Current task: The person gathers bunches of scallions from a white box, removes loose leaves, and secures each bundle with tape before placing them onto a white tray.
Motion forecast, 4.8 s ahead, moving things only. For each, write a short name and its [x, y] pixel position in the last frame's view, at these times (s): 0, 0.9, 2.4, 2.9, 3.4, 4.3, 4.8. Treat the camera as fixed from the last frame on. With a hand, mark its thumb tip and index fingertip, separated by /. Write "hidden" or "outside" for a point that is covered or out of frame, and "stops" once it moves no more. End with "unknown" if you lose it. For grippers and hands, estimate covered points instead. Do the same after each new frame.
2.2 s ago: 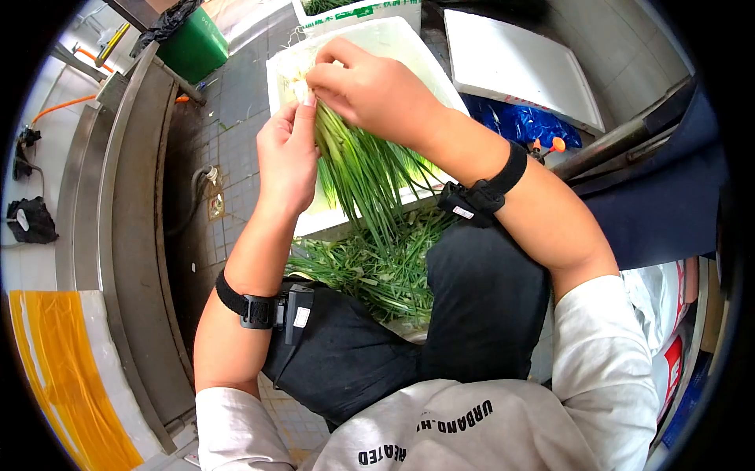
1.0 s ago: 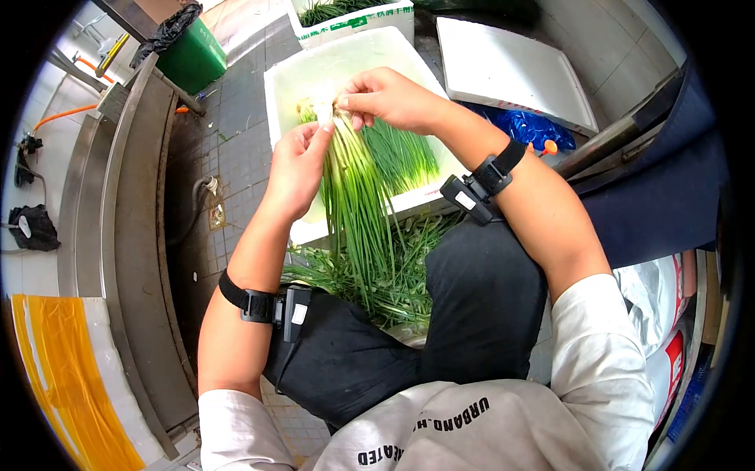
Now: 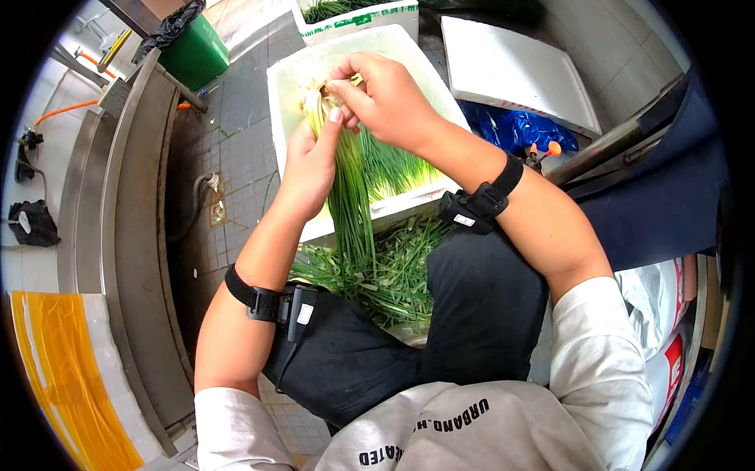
bunch of scallions: [342, 168] [342, 173] [321, 169] [338, 164] [370, 146] [380, 159] [382, 159]
left hand: [338, 110]/[353, 114] [310, 111]/[334, 116] [280, 112]/[309, 110] [295, 110]/[321, 100] [302, 96]/[270, 94] [291, 100]/[280, 85] [278, 98]/[273, 90]
right hand: [330, 85]/[334, 83] [370, 52]/[360, 60] [387, 268]/[384, 262] [339, 147]/[353, 119] [346, 115]/[338, 119] [332, 149]/[334, 136] [330, 147]/[335, 143]

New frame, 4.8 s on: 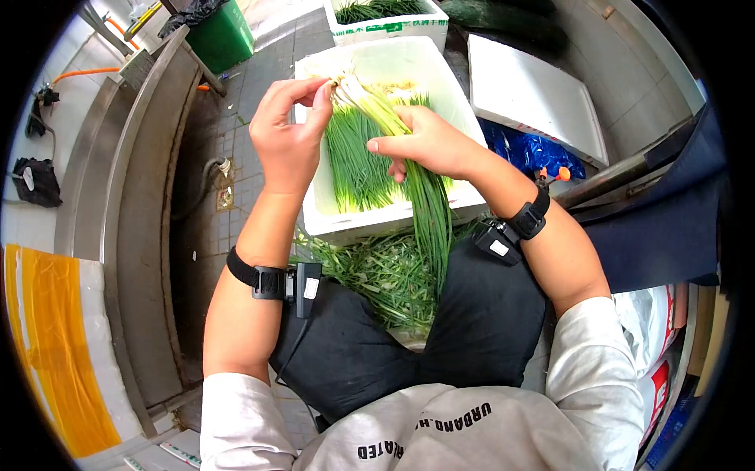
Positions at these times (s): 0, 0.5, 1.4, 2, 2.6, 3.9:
bunch of scallions: [416, 162] [420, 164] [427, 167] [427, 166] [431, 169] [373, 142]
left hand: [328, 88]/[325, 80] [323, 84]/[324, 77] [297, 80]/[297, 74] [293, 76]/[298, 70] [309, 78]/[310, 75] [339, 84]/[363, 86]
right hand: [371, 143]/[373, 141] [376, 141]/[380, 142] [381, 143]/[393, 145] [383, 143]/[394, 147] [386, 149]/[397, 152] [351, 93]/[369, 99]

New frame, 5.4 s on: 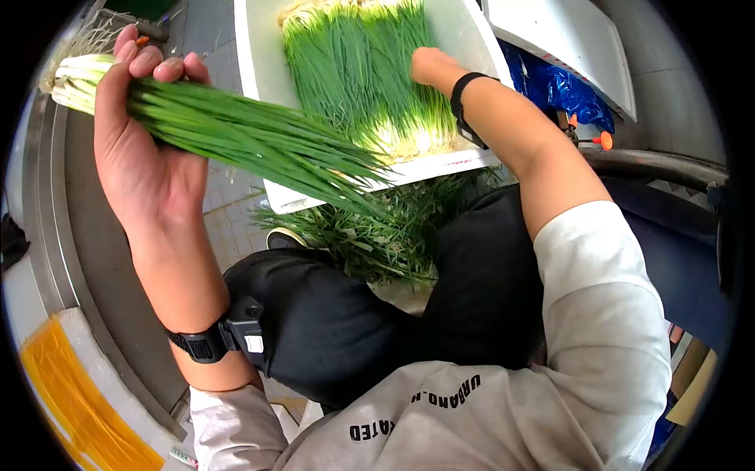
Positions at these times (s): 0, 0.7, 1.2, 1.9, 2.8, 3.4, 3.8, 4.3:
bunch of scallions: [206, 120] [179, 146] [181, 138] [206, 112] [196, 100] [201, 105] [206, 108] [161, 138]
single scallion: hidden hidden hidden hidden hidden hidden [410, 28] outside
left hand: [119, 63]/[141, 30] [107, 85]/[130, 57] [118, 74]/[142, 41] [151, 47]/[178, 24] [174, 40]/[178, 26] [176, 40]/[189, 37] [189, 35]/[208, 34] [118, 72]/[144, 81]
right hand: [422, 69]/[429, 66] [368, 61]/[375, 63] [401, 80]/[415, 77] [394, 42]/[395, 43] [387, 40]/[396, 33] [398, 35]/[401, 36] [397, 3]/[402, 5] outside

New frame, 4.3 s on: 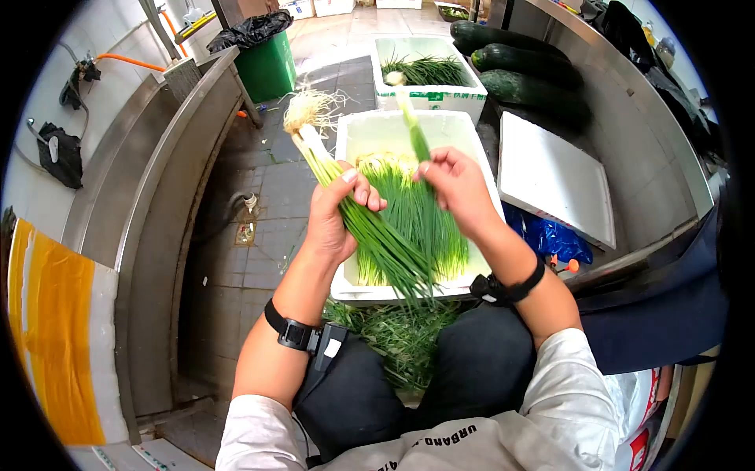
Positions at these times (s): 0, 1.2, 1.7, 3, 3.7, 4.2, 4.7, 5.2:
bunch of scallions: [354, 206] [361, 205] [365, 206] [381, 200] [362, 205] [361, 201] [367, 202] [366, 203]
single scallion: [421, 147] [407, 168] [394, 172] hidden hidden hidden hidden hidden
left hand: [352, 166]/[354, 177] [366, 169]/[372, 170] [386, 178]/[378, 173] [401, 194]/[397, 182] [383, 186]/[377, 185] stops
right hand: [425, 161]/[425, 160] [410, 184]/[400, 183] [402, 186]/[396, 187] [413, 179]/[413, 169] [466, 169]/[458, 165] [413, 233]/[418, 232] [413, 201]/[410, 194] [407, 208]/[407, 206]

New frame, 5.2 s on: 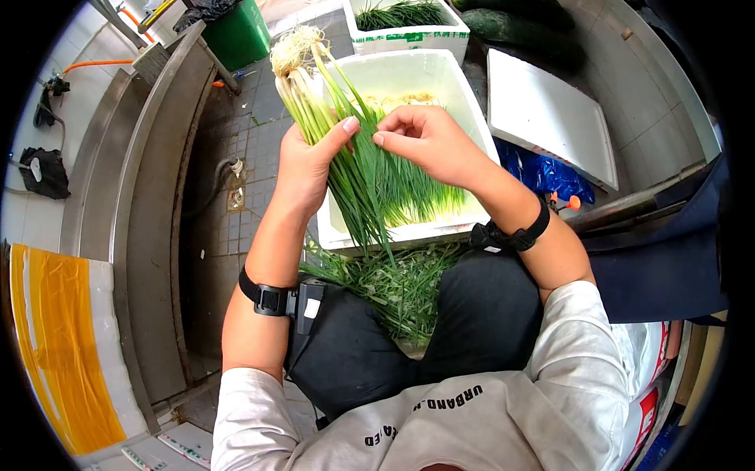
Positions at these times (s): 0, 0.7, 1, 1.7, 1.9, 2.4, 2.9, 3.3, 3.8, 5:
bunch of scallions: [331, 140] [330, 143] [324, 143] [320, 142] [318, 141] [297, 140] [297, 150] [316, 148] [357, 143] [348, 148]
right hand: [376, 140]/[377, 138] [382, 146]/[378, 138] [380, 149]/[377, 144] [373, 160]/[370, 156] [375, 157]/[372, 156] [386, 160]/[384, 161] [443, 280]/[420, 268] [430, 260]/[413, 255] [389, 108]/[383, 97] [374, 135]/[367, 120]

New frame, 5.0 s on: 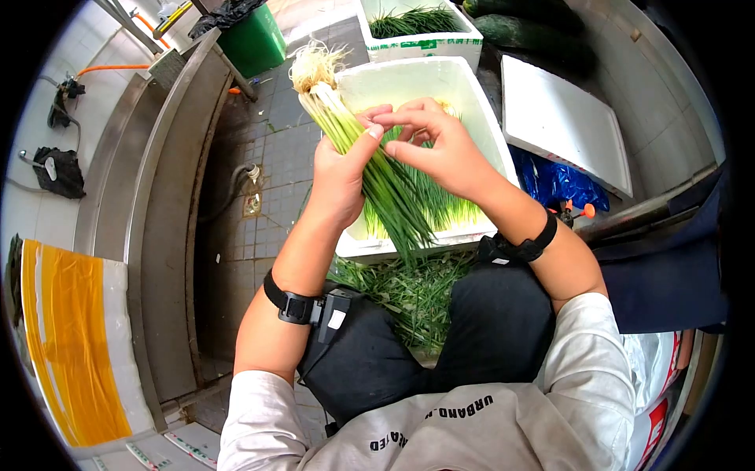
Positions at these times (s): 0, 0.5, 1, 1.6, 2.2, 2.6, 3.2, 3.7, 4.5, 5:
bunch of scallions: [363, 157] [388, 155] [395, 157] [402, 164] [378, 168] [349, 165] [327, 175] [322, 169] [342, 160] [338, 176]
left hand: [378, 124]/[381, 111] [409, 139]/[394, 115] [411, 147]/[397, 120] [422, 154]/[409, 141] [393, 137]/[394, 135] [345, 122]/[352, 129] [289, 125]/[303, 128] [284, 120]/[294, 126] [288, 116]/[305, 113] [245, 141]/[265, 124]
right hand: [389, 144]/[382, 129] [396, 121]/[402, 100] [411, 106]/[416, 100] [435, 89]/[438, 88] [444, 94]/[447, 92] [423, 171]/[420, 155] [444, 296]/[457, 282] [438, 157]/[421, 141] [364, 101]/[357, 92] [321, 114]/[323, 120]

